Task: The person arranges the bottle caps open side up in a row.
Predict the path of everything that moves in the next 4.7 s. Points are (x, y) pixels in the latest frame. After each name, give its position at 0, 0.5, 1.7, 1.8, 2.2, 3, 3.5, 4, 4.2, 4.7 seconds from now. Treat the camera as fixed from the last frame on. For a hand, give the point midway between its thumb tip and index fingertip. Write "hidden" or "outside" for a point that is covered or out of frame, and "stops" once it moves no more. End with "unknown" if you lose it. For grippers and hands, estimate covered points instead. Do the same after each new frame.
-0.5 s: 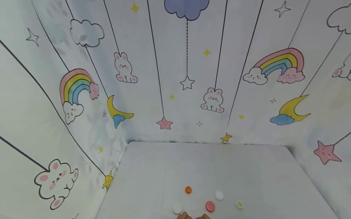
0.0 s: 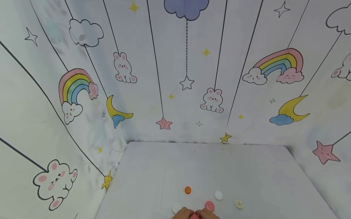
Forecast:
red bottle cap: (195, 217) (195, 210) (196, 207) (197, 207) (196, 207) (195, 213) (195, 218) stops
left hand: outside (197, 212) (195, 206) (195, 208) (195, 209) (195, 216) outside outside outside (207, 217)

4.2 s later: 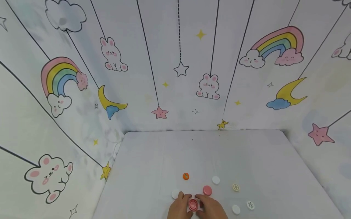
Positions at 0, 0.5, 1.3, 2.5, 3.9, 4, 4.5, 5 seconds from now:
white cap with dark print: hidden hidden (220, 211) (219, 209) (219, 201) (219, 202) (220, 200) (222, 200)
left hand: (193, 206) (204, 203) (220, 211) (220, 211) (220, 203) (220, 202) (220, 201) (220, 199)
right hand: (197, 206) (213, 202) (225, 209) (221, 211) (221, 203) (221, 203) (222, 201) (222, 200)

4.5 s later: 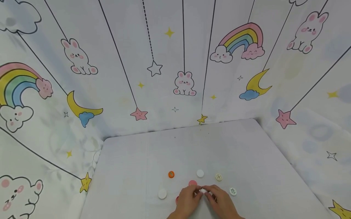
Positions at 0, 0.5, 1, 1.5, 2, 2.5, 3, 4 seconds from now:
white cap with dark print: (203, 191) (205, 191) (205, 192) (204, 195) (203, 197) (203, 199) (203, 199) hidden
left hand: (204, 192) (203, 190) (205, 194) (204, 197) (204, 200) (204, 200) (204, 200) (215, 196)
right hand: (205, 192) (205, 191) (205, 194) (206, 197) (205, 199) (205, 201) (204, 201) (221, 197)

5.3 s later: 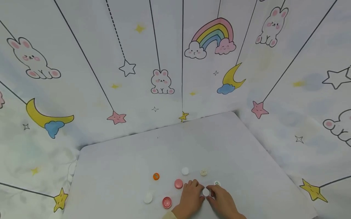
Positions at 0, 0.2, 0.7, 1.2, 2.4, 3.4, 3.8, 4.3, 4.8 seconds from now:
plain white bottle cap: (206, 192) (206, 192) (205, 190) (205, 187) (205, 184) (205, 183) (205, 185) (206, 188) (206, 191)
left hand: (206, 194) (206, 194) (205, 192) (205, 188) (206, 185) (203, 183) (204, 186) (205, 190) (206, 193)
right hand: (209, 194) (208, 194) (207, 192) (207, 188) (206, 184) (207, 185) (207, 187) (208, 190) (208, 193)

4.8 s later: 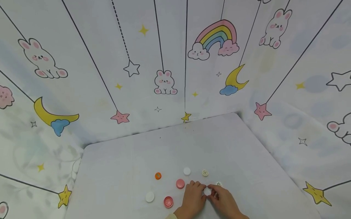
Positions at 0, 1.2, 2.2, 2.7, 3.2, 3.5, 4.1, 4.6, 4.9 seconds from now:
left hand: (207, 193) (208, 194) (217, 186) (218, 186) (218, 186) (219, 186) (219, 186) (219, 184) (220, 183)
right hand: (210, 193) (210, 193) (224, 187) (223, 187) stops

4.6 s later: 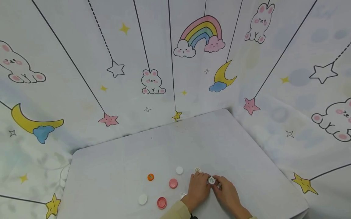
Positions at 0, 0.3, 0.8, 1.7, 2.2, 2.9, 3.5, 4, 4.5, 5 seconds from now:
right hand: (214, 183) (214, 182) (215, 179) (217, 178) (217, 176) (215, 178) stops

